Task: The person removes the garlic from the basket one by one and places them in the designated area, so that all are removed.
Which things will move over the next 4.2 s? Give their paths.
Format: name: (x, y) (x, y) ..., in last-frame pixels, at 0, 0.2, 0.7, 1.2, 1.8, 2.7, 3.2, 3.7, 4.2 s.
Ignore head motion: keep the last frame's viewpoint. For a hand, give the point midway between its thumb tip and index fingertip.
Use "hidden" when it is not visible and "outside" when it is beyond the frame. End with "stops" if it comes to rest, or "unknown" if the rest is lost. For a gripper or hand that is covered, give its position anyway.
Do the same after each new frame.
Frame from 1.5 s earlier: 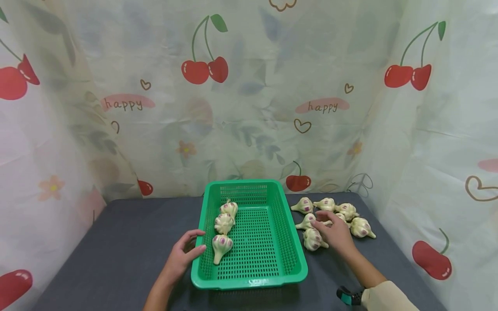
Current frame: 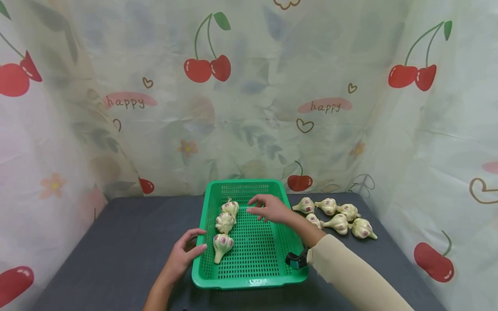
white garlic bulb with purple marks: (223, 245) (223, 245) (222, 245) (222, 246) (232, 239) (253, 219) (272, 215) (296, 214) (314, 222)
right hand: (248, 207) (240, 214) (226, 235) (220, 239) (229, 232) (252, 214) (271, 210) (294, 210) (311, 218)

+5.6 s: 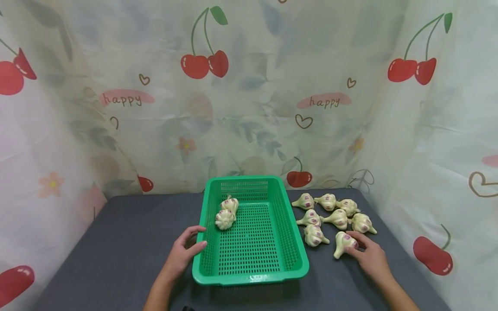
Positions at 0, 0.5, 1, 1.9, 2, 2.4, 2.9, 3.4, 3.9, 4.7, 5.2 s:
right hand: (341, 237) (337, 235) (339, 232) (330, 207) (325, 203) (308, 187) (284, 177) (259, 176) (240, 188) (225, 211) (223, 217)

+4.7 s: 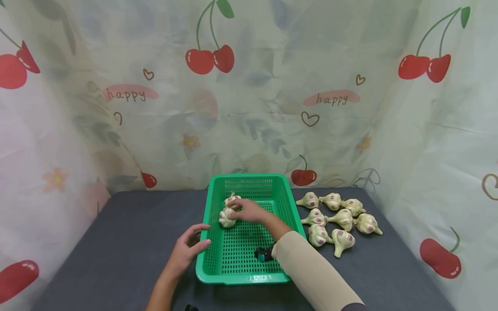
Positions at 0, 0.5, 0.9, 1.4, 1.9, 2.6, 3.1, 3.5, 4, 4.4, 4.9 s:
lumpy white garlic bulb: (227, 218) (227, 222) (228, 228) (231, 233) (241, 232) (255, 216) (271, 204) (289, 198) (313, 197) (333, 203) (348, 212)
right hand: (228, 209) (227, 215) (226, 220) (226, 227) (235, 225) (250, 210) (266, 199) (286, 192) (312, 192) (330, 198) (346, 206)

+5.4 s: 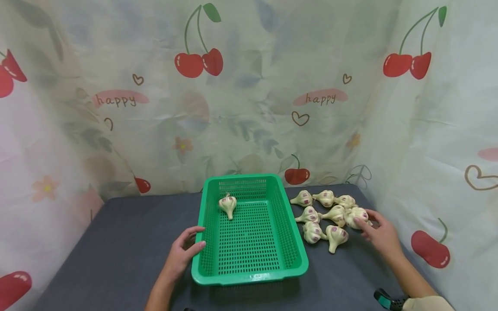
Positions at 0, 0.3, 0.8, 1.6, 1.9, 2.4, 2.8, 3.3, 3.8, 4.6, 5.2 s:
lumpy white garlic bulb: (356, 218) (360, 226) (363, 236) stops
white garlic bulb with root tuft: (227, 205) (227, 205) (227, 205) (227, 205) (227, 205) (227, 205) (227, 205) (227, 205) (227, 205) (227, 204) (227, 216)
right hand: (354, 213) (358, 221) (362, 230) (365, 220) (358, 206) (331, 182) (308, 171) (279, 166) (254, 173) (227, 200) (226, 212)

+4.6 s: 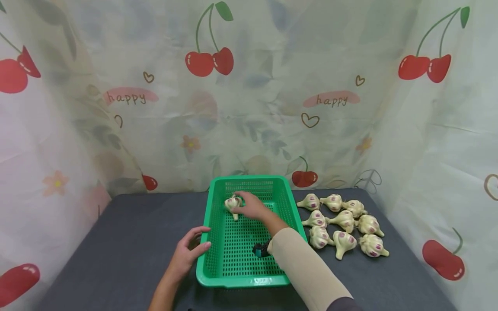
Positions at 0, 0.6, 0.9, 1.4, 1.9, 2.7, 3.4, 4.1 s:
white garlic bulb with root tuft: (233, 205) (233, 217) (232, 220) (236, 217) (249, 206) (288, 191) (322, 212) (330, 253)
right hand: (233, 200) (231, 212) (231, 215) (236, 213) (248, 202) (287, 187) (318, 207) (324, 247)

